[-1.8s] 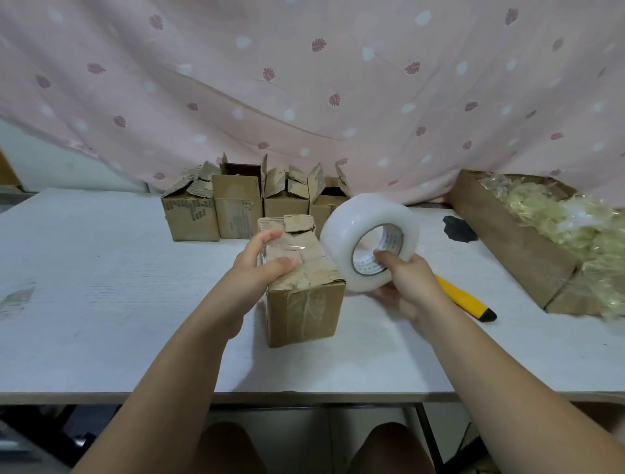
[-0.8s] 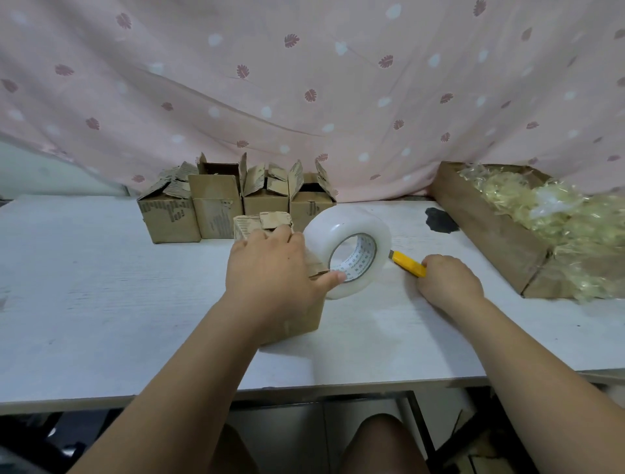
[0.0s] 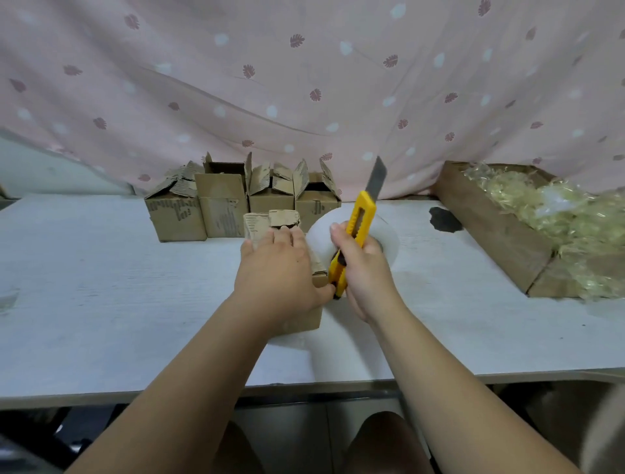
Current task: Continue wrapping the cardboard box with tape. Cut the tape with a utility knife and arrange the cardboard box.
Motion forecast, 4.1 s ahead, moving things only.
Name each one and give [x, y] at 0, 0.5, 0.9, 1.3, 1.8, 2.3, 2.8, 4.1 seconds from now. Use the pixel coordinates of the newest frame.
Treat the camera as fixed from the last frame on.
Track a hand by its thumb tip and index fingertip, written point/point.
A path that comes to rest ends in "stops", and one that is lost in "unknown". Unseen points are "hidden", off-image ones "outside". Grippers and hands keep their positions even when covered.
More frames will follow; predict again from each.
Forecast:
small closed cardboard box: [285, 276] [287, 270] [288, 269] [288, 268] [286, 267] [279, 267] [265, 258] [260, 253]
roll of clear packing tape: [353, 249] [361, 203] [358, 245] [367, 254] [355, 254] [355, 254] [355, 252] [384, 258]
yellow utility knife: [356, 233] [318, 191] [349, 206] [350, 235] [366, 239] [335, 198] [380, 216] [396, 170]
left hand: [334, 279]/[297, 219] [330, 279]/[301, 225] [329, 274]/[297, 215] [330, 274]/[297, 215] [333, 275]/[296, 214] [316, 260]/[298, 235] [298, 240]/[286, 213] [311, 233]/[279, 230]
right hand: [328, 223]/[333, 245] [314, 209]/[321, 215] [330, 222]/[333, 225] [332, 240]/[333, 218] [352, 220]/[338, 204] [319, 200]/[326, 199] [344, 234]/[364, 203] [347, 159]/[365, 165]

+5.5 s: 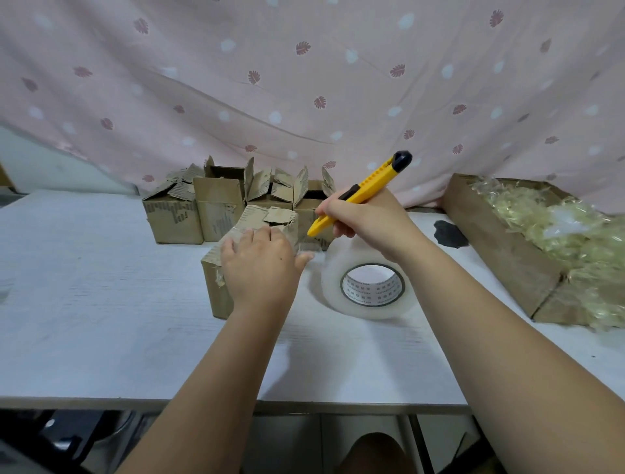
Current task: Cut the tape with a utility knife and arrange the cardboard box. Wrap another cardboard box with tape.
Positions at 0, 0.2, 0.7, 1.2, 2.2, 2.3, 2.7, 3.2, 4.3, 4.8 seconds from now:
yellow utility knife: [355, 197] [340, 210] [365, 190] [341, 206] [443, 228] [448, 248] [424, 305] [438, 303] [437, 294] [437, 294]
left hand: [308, 246]/[274, 237] [308, 244]/[275, 236] [309, 245]/[274, 238] [313, 247]/[276, 240] [319, 248]/[274, 233] [319, 250]/[273, 231] [323, 250]/[275, 237] [325, 251]/[274, 234] [320, 251]/[273, 232] [315, 251]/[273, 229]
right hand: [323, 207]/[322, 216] [316, 221]/[315, 226] [330, 198]/[326, 211] [312, 217]/[312, 228] [412, 232]/[419, 218] [440, 252]/[436, 240] [426, 287]/[421, 287] [422, 275]/[411, 279] [334, 282]/[345, 266] [319, 291]/[358, 283]

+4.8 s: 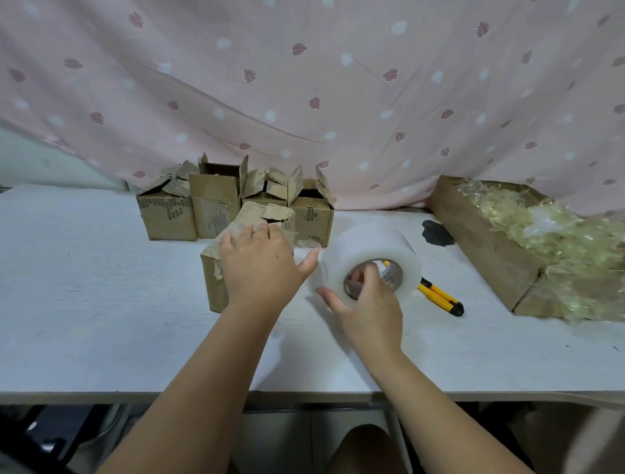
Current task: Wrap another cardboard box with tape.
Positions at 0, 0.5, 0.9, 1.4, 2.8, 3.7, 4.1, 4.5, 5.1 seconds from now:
small closed cardboard box: [248, 256] [249, 256] [251, 256] [253, 256] [272, 262] [268, 259] [274, 261] [283, 269] [287, 271]
roll of clear packing tape: [371, 268] [373, 267] [372, 266] [372, 265] [372, 264] [384, 266] stops
left hand: [312, 247]/[269, 225] [308, 249]/[271, 219] [296, 254]/[275, 218] [306, 242]/[276, 225] [294, 247]/[290, 226] [275, 246]/[264, 246] [295, 263]/[281, 243] [295, 273]/[291, 252] [291, 266]/[293, 247]
right hand: [315, 286]/[352, 278] [316, 282]/[350, 275] [324, 273]/[344, 286] [320, 277]/[339, 286] [320, 270]/[339, 285] [336, 261]/[346, 276] stops

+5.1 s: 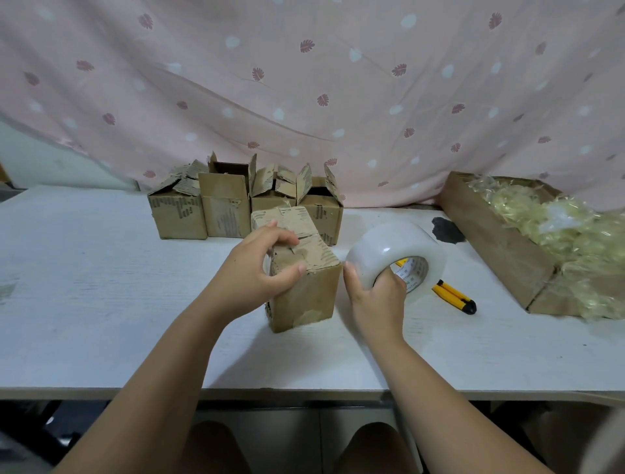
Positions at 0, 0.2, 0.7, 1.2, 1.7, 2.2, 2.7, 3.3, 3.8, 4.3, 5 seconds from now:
roll of clear packing tape: [395, 264] [410, 262] [434, 217] [429, 220] [408, 236] [429, 224] [419, 235] [407, 240] [407, 240] [402, 250] [384, 280]
left hand: [301, 264]/[303, 245] [294, 262]/[307, 236] [369, 210]/[360, 241] [347, 228]/[351, 236] [320, 209]/[328, 224] [276, 182]/[285, 195] [261, 201]/[267, 214] [254, 199]/[251, 226] [248, 216]/[245, 243] [241, 235]/[237, 253] [248, 253]/[245, 272]
right hand: [347, 258]/[357, 271] [361, 250]/[368, 275] [351, 226]/[376, 215] [346, 228]/[373, 215] [347, 227]/[349, 211] [383, 249]/[385, 251] [344, 259]/[387, 278] [334, 258]/[357, 274] [338, 241]/[358, 266] [335, 249]/[356, 269] [330, 261]/[337, 268]

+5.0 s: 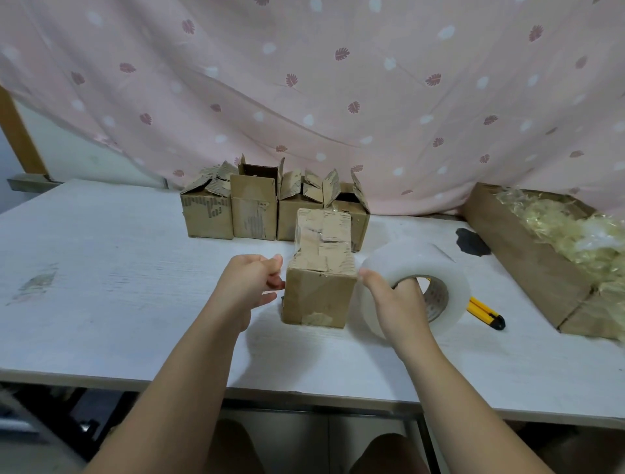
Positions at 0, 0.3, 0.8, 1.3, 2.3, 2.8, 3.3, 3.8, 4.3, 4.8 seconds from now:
small closed cardboard box: [320, 269] [320, 269] [321, 269] [324, 268] [324, 268] [322, 269] [323, 268] [301, 265] [283, 280] [294, 280]
roll of clear packing tape: [414, 290] [411, 294] [411, 295] [411, 297] [410, 294] [409, 292] [407, 288] [366, 230] [316, 219] [302, 224]
left hand: [277, 256]/[275, 275] [284, 261]/[277, 283] [280, 277]/[276, 286] [316, 286]/[311, 267] [367, 293]/[330, 265] [368, 269]/[331, 249] [356, 257]/[336, 228] [298, 239]/[266, 211] [250, 251]/[256, 221] [264, 257]/[285, 243]
right hand: [360, 268]/[365, 275] [358, 269]/[363, 273] [357, 270]/[363, 275] [354, 269]/[354, 283] [418, 302]/[459, 254] [412, 306]/[421, 294] [413, 297]/[423, 287] [381, 217]/[391, 190] [300, 252]/[311, 233] [307, 246]/[309, 240]

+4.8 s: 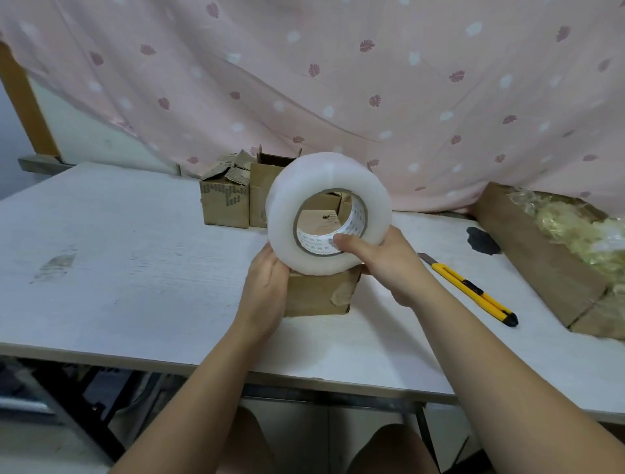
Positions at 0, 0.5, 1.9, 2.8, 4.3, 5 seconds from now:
small closed cardboard box: [317, 270] [313, 268] [308, 254] [364, 261] [365, 276] [364, 271]
roll of clear packing tape: [328, 214] [370, 212] [399, 265] [442, 203] [357, 222] [431, 210]
left hand: [288, 246]/[309, 233] [278, 264]/[304, 245] [351, 282]/[339, 242] [374, 222]/[372, 197] [376, 288]/[354, 244] [373, 284]/[354, 238]
right hand: [333, 236]/[333, 230] [380, 223]/[377, 213] [410, 264]/[421, 254] [466, 185]/[472, 188] [373, 215]/[363, 184] [431, 218]/[427, 194]

